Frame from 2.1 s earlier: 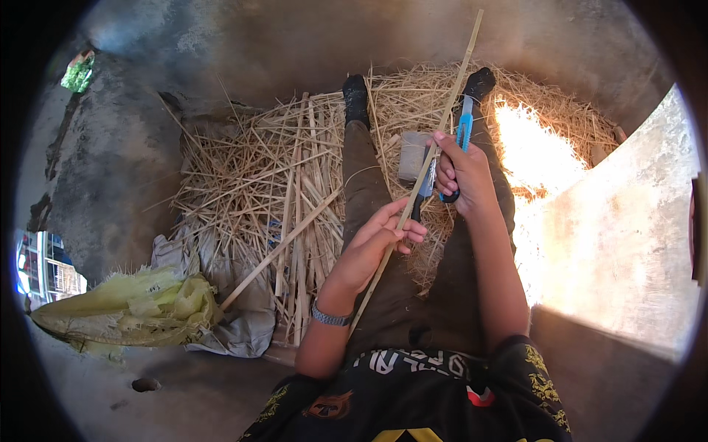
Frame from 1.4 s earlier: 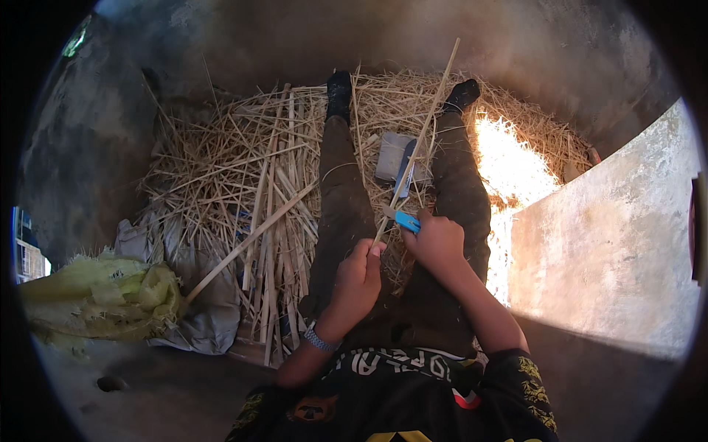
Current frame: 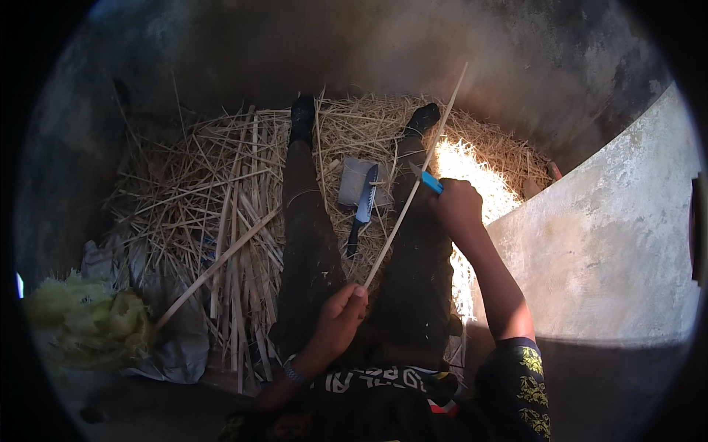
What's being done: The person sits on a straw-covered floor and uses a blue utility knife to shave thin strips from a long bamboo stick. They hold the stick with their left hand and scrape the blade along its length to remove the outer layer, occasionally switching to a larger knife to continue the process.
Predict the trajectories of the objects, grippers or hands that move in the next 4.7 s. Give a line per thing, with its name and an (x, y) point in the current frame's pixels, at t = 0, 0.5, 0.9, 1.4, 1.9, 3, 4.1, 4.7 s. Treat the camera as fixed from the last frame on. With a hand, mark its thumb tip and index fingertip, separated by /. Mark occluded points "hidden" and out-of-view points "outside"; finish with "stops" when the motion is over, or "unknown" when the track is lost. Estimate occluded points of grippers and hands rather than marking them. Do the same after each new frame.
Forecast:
long thin bamboo stick: (406, 206) (428, 222) (445, 221) (454, 219) (428, 203) (441, 223) (445, 223) (452, 234)
blue utility knife: (433, 183) (456, 194) (425, 266) (431, 263) (422, 235) (467, 197) (465, 210) (482, 210)
left hand: (362, 289)/(366, 305) (375, 306)/(371, 319) (383, 308)/(381, 319) (386, 311)/(383, 320) (373, 308)/(372, 315) (378, 314)/(374, 324) (380, 312)/(377, 331) (389, 319)/(386, 330)
right hand: (432, 198)/(438, 198) (443, 205)/(447, 210) (429, 259)/(435, 254) (435, 261)/(442, 254) (431, 218)/(438, 215) (471, 206)/(475, 210) (470, 217)/(477, 217) (485, 219)/(489, 219)

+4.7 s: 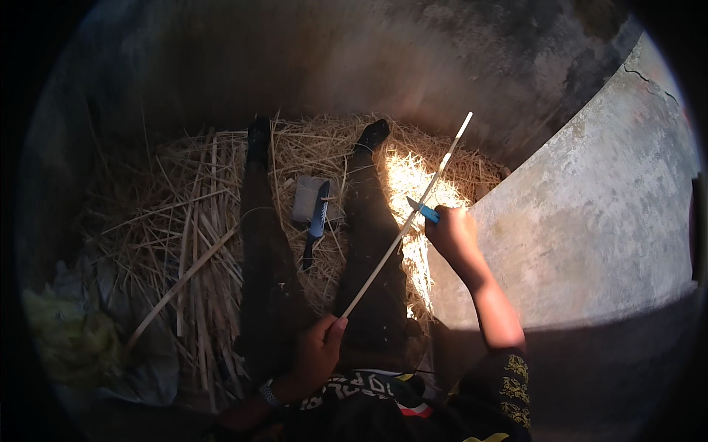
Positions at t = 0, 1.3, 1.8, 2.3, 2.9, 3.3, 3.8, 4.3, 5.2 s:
long thin bamboo stick: (399, 238) (374, 217) (400, 220) (356, 227) (369, 223) (366, 222) (398, 236) (389, 226) (246, 195)
blue utility knife: (430, 214) (359, 285) (450, 156) (371, 248) (399, 181) (381, 225) (448, 169) (408, 213) (381, 199)
left hand: (346, 322)/(345, 334) (332, 298)/(337, 312) (341, 313)/(345, 326) (320, 296)/(328, 311) (333, 311)/(331, 328) (328, 309)/(327, 324) (344, 324)/(341, 337) (345, 320)/(342, 335) (225, 263)/(223, 278)
right hand: (434, 223)/(438, 223) (358, 281)/(367, 275) (441, 167)/(445, 175) (375, 258)/(384, 254) (398, 195)/(403, 197) (387, 230)/(395, 230) (437, 181)/(441, 188) (413, 210)/(416, 210) (368, 211)/(377, 217)

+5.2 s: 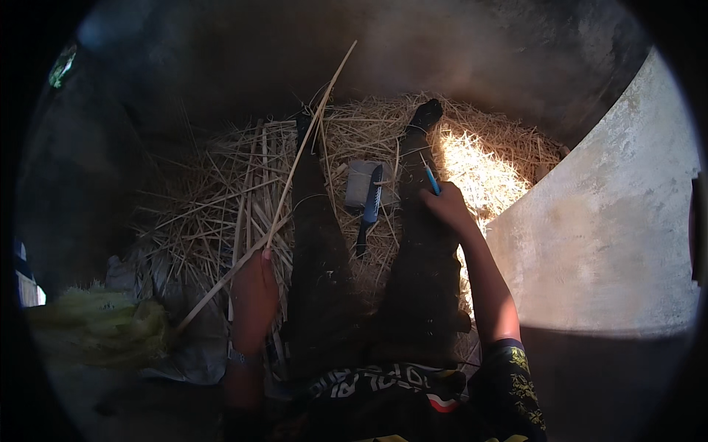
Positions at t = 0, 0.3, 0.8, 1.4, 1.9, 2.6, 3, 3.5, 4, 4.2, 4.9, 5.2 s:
long thin bamboo stick: (288, 186) (246, 209) (176, 192) (182, 168) (197, 102) (320, 90) (330, 101) (329, 97) (305, 99) (309, 105) (321, 100) (334, 96)
blue utility knife: (433, 181) (377, 243) (413, 251) stops
large black-handled knife: (371, 209) (371, 209) (372, 207) (373, 197) (397, 180) (365, 166) (374, 152) (368, 195) (353, 187) (346, 168) (377, 185) (370, 171)
left hand: (268, 253)/(267, 268) (237, 215)/(226, 227) (247, 176)/(243, 172) (252, 161)/(242, 163) (267, 133)/(252, 135) (313, 87)/(296, 73) (318, 87)/(302, 75) (318, 89)/(302, 70) (297, 88)/(279, 73) (302, 92)/(282, 76) (316, 89)/(293, 75) (333, 83)/(309, 62)
right hand: (419, 194)/(429, 201) (359, 253)/(363, 246) (356, 240)/(364, 239) (366, 202)/(364, 213) (388, 180)/(385, 189) (364, 202)/(367, 211) (373, 182)/(377, 193) (362, 212)/(367, 219) (350, 205)/(357, 212) (347, 201)/(353, 205) (365, 194)/(368, 203) (359, 203)/(361, 212)

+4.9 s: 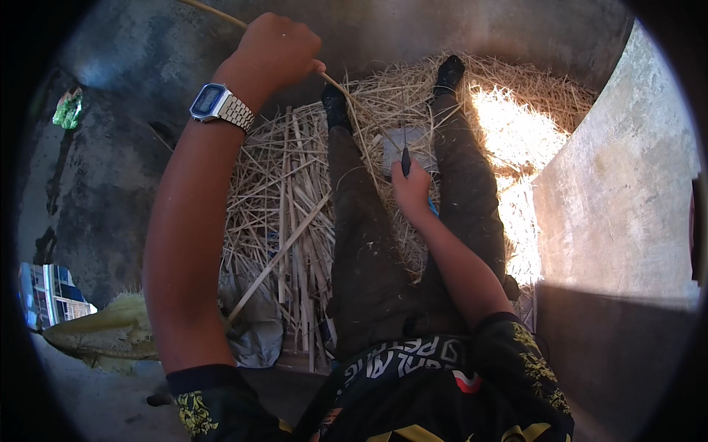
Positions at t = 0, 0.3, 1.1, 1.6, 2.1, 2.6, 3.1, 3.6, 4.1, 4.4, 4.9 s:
long thin bamboo stick: (324, 75) (336, 68) (320, 80) (318, 81) (203, 78) (191, 107) (211, 67) (207, 67) (204, 81) (172, 152) (337, 143)
blue utility knife: (433, 207) (433, 207) (433, 207) (433, 207) (433, 207) (433, 207) (433, 207) (433, 207) (425, 197) (421, 192) (408, 179)
large black-handled knife: (405, 149) (397, 137) (414, 123) (422, 118) (401, 123) (385, 148) (404, 166) (403, 159) (409, 178) stops
left hand: (316, 66)/(289, 58) (330, 57)/(302, 43) (315, 72)/(284, 60) (311, 73)/(284, 62) (284, 93)/(247, 93) (270, 109)/(235, 116) (293, 91)/(255, 92) (292, 88)/(256, 90) (293, 98)/(252, 104) (255, 136)/(231, 147) (287, 193)/(297, 185)
right hand: (395, 161)/(401, 170) (392, 172)/(397, 180) (402, 153)/(406, 168) (404, 156)/(405, 167) (398, 159)/(401, 170) (384, 174)/(391, 181) (398, 186)/(404, 196) (396, 181)/(398, 193) (411, 200)/(419, 199) (425, 194)/(431, 191) (413, 181)/(418, 173)

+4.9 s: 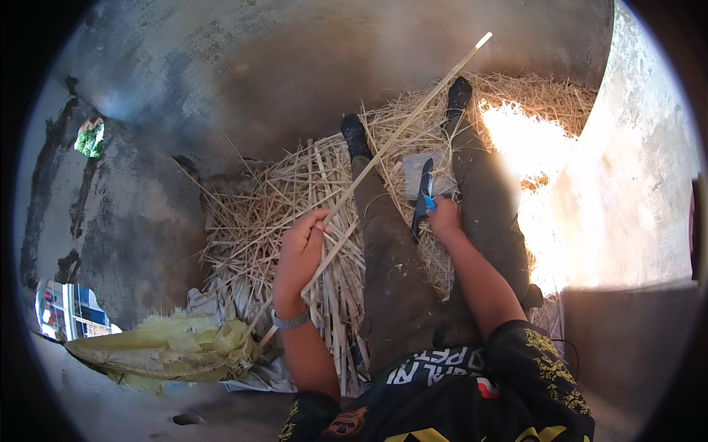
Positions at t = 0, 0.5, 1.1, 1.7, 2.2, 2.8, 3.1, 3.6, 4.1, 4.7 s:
long thin bamboo stick: (363, 175) (379, 175) (385, 173) (375, 179) (394, 180) (420, 169) (477, 162) (456, 153) (479, 157) (455, 164)
blue utility knife: (429, 203) (417, 193) (433, 184) (413, 187) (403, 216) (429, 195) (494, 129) (453, 221) (503, 64) (457, 236)
left hand: (320, 222)/(328, 215) (372, 221)/(369, 203) (371, 235)/(385, 229) (369, 236)/(379, 231) (385, 233)/(396, 244) (410, 258)/(418, 267) (439, 273)/(443, 279) (433, 259)/(439, 269) (436, 269)/(445, 279) (430, 259)/(443, 277)
right hand: (434, 205)/(438, 198) (388, 176)/(381, 173) (403, 164)/(398, 169) (389, 189)/(402, 189) (386, 206)/(389, 203) (406, 182)/(409, 179) (475, 136)/(478, 129) (454, 199)/(461, 206) (500, 73)/(506, 82) (460, 227)/(464, 225)

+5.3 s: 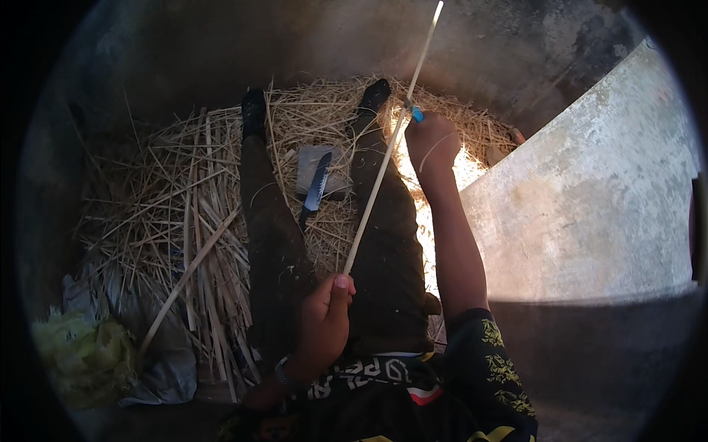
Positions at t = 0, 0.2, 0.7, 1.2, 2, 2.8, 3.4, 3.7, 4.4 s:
long thin bamboo stick: (384, 166) (397, 172) (365, 174) (411, 171) (394, 166) (400, 174) (417, 173) (409, 185) (409, 193)
blue utility knife: (417, 115) (436, 115) (356, 235) (454, 82) (404, 147) (407, 160) (443, 136) (436, 131) (445, 132)
left hand: (341, 277)/(353, 295) (347, 276)/(357, 293) (341, 268)/(347, 282) (355, 295)/(360, 310) (353, 293)/(353, 306) (355, 296)/(352, 316) (355, 298)/(356, 299) (356, 303)/(349, 305) (342, 309)/(343, 299)
right hand: (418, 125)/(419, 131) (434, 120)/(436, 127) (359, 215)/(362, 227) (447, 89)/(451, 98) (409, 151)/(414, 153) (406, 157)/(412, 157) (453, 143)/(454, 146) (448, 139)/(450, 143) (455, 141)/(456, 145)

